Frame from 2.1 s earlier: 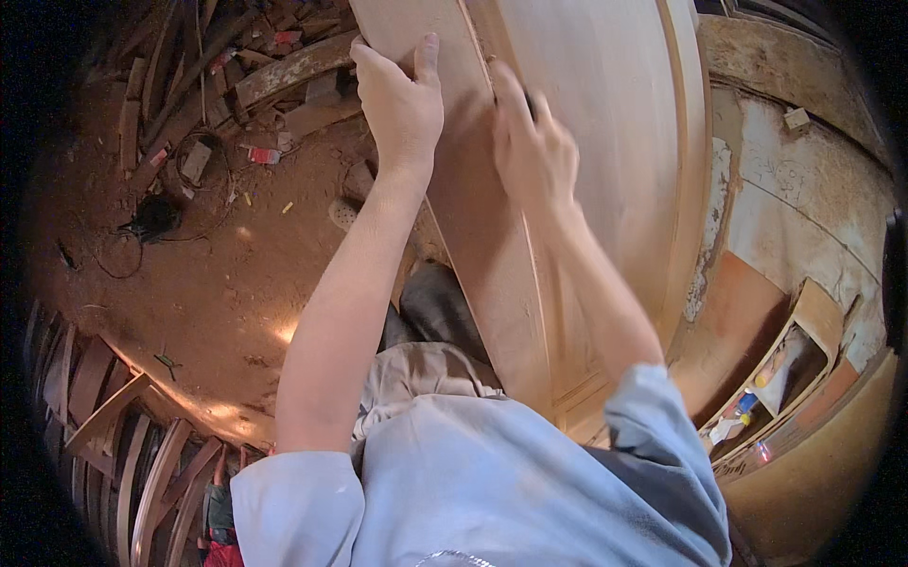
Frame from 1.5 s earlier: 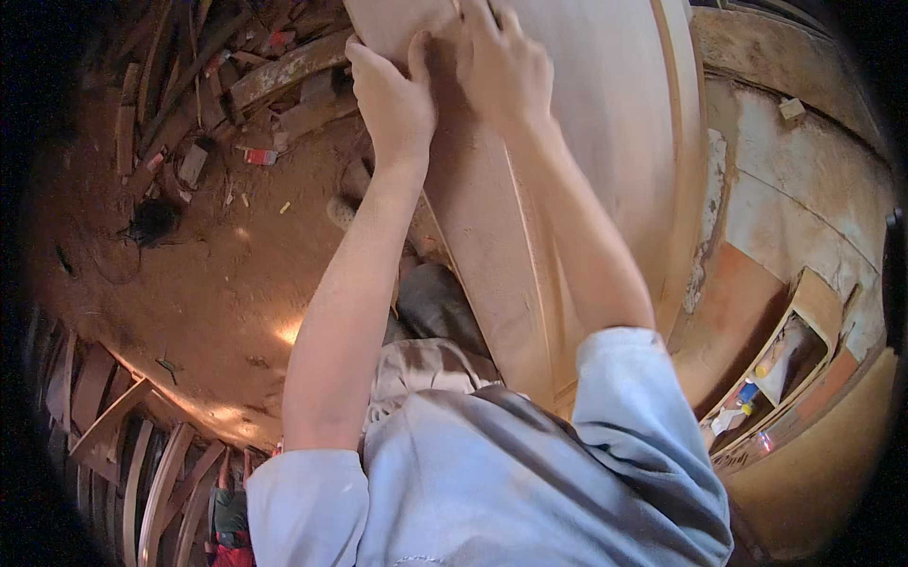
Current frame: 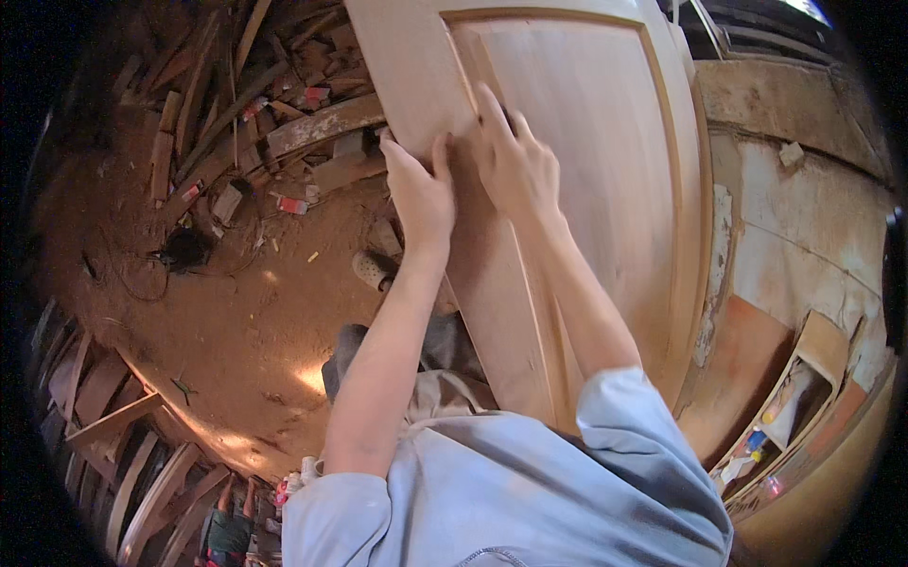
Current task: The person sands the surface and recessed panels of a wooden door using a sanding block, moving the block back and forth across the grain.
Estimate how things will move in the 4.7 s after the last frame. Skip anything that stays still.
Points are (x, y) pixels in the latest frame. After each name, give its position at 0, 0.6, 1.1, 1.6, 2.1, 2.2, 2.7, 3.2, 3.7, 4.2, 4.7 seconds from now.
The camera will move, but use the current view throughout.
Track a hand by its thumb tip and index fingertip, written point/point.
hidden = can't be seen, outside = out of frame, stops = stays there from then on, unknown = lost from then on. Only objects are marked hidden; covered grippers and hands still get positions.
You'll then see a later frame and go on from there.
small dark sanding block: (505, 120) (497, 44) (498, 52) (490, 66) (494, 33) (490, 16) (486, 33) (493, 70) (498, 91) (509, 135) (499, 68)
right hand: (489, 125)/(482, 81) (477, 68)/(475, 32) (480, 72)/(477, 41) (478, 64)/(478, 54) (482, 47)/(479, 36) (477, 27)/(476, 24) (471, 42)/(474, 39) (472, 69)/(473, 61) (479, 83)/(477, 71) (491, 131)/(492, 109) (485, 94)/(490, 71)

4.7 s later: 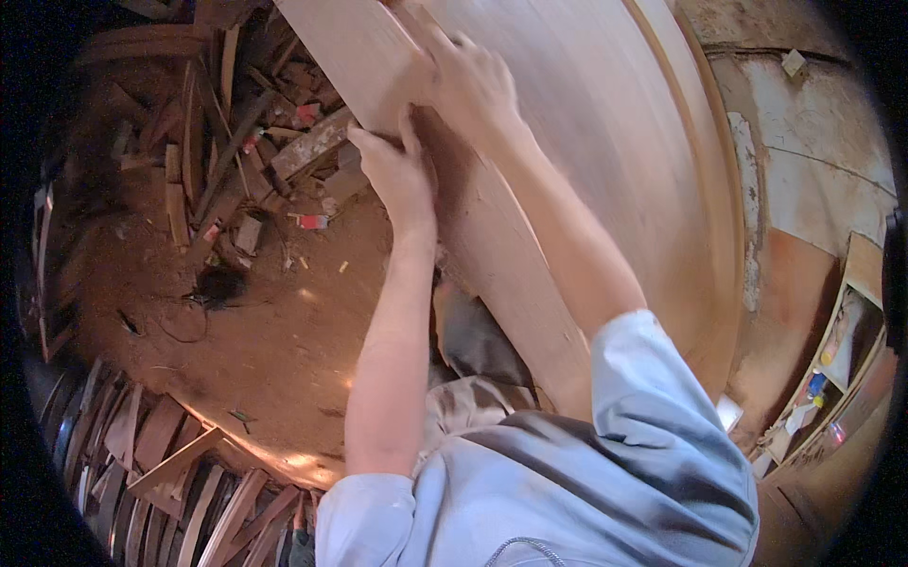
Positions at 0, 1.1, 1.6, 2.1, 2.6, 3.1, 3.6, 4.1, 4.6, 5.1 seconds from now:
small dark sanding block: (445, 40) (589, 335) (574, 302) (619, 409) (619, 401) (619, 407) (594, 325) (509, 150) (416, 8) (416, 7)
left hand: (414, 106)/(367, 113) (408, 270)/(362, 255) (544, 370)/(530, 353) (546, 374)/(536, 350) (539, 373)/(526, 354) (379, 236)/(377, 227) (352, 34)/(326, 58) (353, 46)/(328, 55) stops
right hand: (440, 69)/(438, 46) (578, 328)/(583, 315) (572, 303)/(575, 289) (610, 405)/(613, 399) (609, 406)/(611, 393) (609, 409)/(611, 395) (586, 332)/(585, 310) (502, 161)/(490, 122) (411, 37)/outside (415, 29)/outside

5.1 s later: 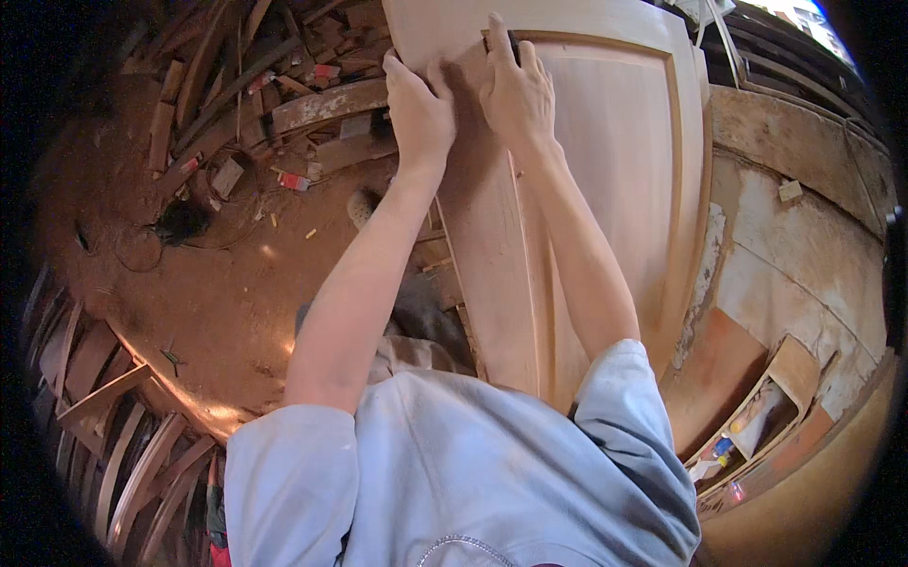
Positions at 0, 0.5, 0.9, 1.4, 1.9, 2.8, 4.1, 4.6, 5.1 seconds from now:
small dark sanding block: (509, 50) (524, 72) (523, 111) (523, 82) (521, 40) (512, 59) (518, 91) (541, 239) (549, 346)
left hand: (442, 61)/(402, 52) (440, 56)/(398, 50) (440, 58)/(401, 52) (444, 60)/(407, 49) (446, 58)/(412, 47) (443, 59)/(408, 49) (440, 60)/(402, 53) (442, 56)/(410, 58) (425, 36)/(386, 35)
right hand: (498, 68)/(503, 24) (504, 76)/(509, 41) (504, 108)/(509, 86) (500, 76)/(499, 57) (499, 43)/(502, 27) (495, 59)/(495, 42) (496, 82)/(500, 65) (523, 228)/(527, 207) (511, 83)/(513, 66)

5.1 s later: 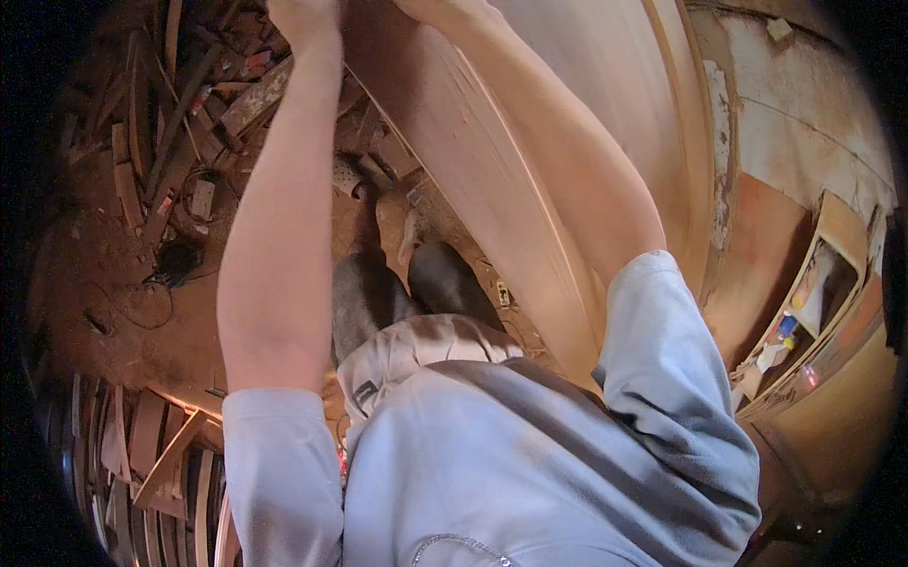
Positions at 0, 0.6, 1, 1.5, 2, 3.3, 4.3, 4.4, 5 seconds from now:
small dark sanding block: (566, 235) (596, 320) (598, 334) (590, 321) (598, 328) (597, 331) (594, 330) (594, 333) (594, 322)
left hand: outside (337, 276)/(323, 264) (336, 363)/(322, 342) (389, 314)/(372, 292) (407, 234)/(377, 210) (429, 154)/(388, 161) (425, 171)/(391, 167) (429, 171)/(394, 168) (441, 180)/(411, 179)
right hand: outside (587, 315)/(589, 308) (586, 334)/(593, 323) (587, 328)/(597, 316) (588, 332)/(589, 321) (584, 335)/(584, 322) (579, 330)/(576, 319) (582, 336)/(580, 325) (579, 324)/(580, 311)

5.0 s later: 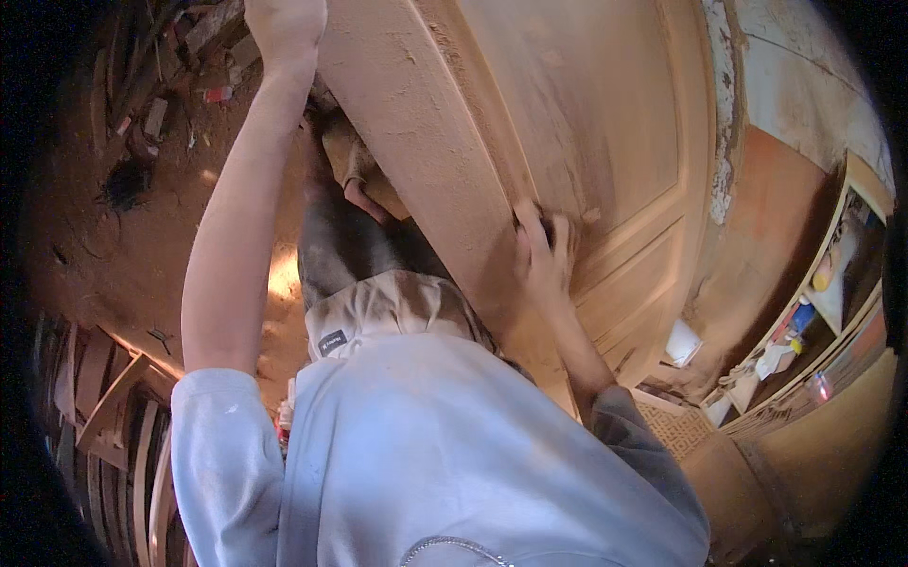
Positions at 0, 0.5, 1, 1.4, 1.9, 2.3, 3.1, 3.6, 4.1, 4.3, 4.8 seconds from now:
small dark sanding block: (542, 231) (503, 88) (529, 156) (545, 205) (487, 56) outside outside outside (476, 43) outside outside
right hand: (518, 234)/(517, 207) (472, 97)/(471, 60) outside (525, 207)/(524, 175) (465, 66)/(459, 26) outside outside outside (460, 49)/(451, 11) outside outside

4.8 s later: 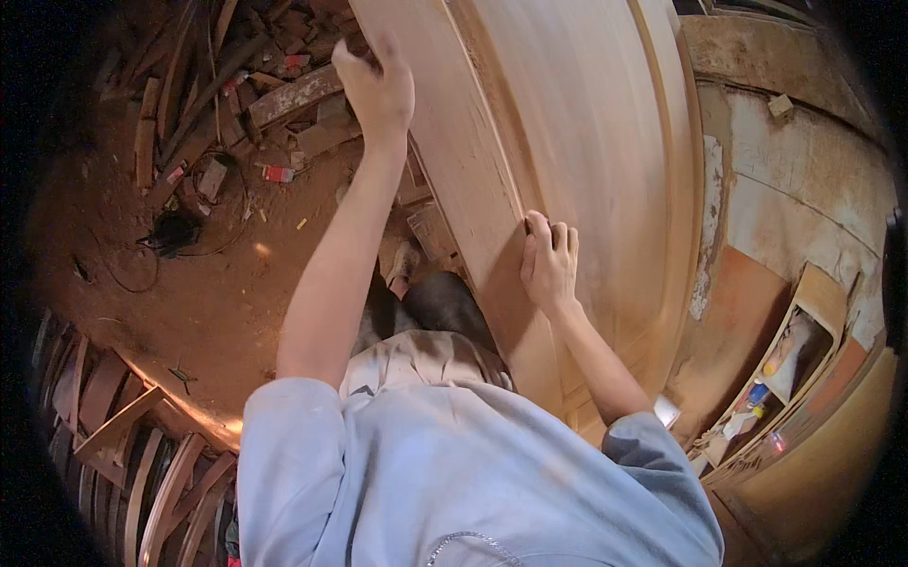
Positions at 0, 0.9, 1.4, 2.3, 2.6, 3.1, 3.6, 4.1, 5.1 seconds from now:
small dark sanding block: (543, 231) (521, 173) (485, 61) (490, 50) (487, 25) (496, 73) (483, 18) outside (484, 64)
left hand: (386, 34)/(348, 46) (391, 20)/(365, 27) (391, 22)/(366, 30) (395, 10)/(368, 26) (402, 13)/(371, 18) (390, 20)/(364, 26) (400, 11)/(373, 20) (396, 21)/(371, 26) (378, 26)/(353, 33)
right hand: (536, 234)/(533, 205) (510, 179)/(507, 146) (476, 74)/(485, 28) (466, 53)/(474, 18) (471, 34)/outside (473, 80)/(475, 50) (459, 15)/outside (448, 5)/outside (464, 66)/(461, 23)

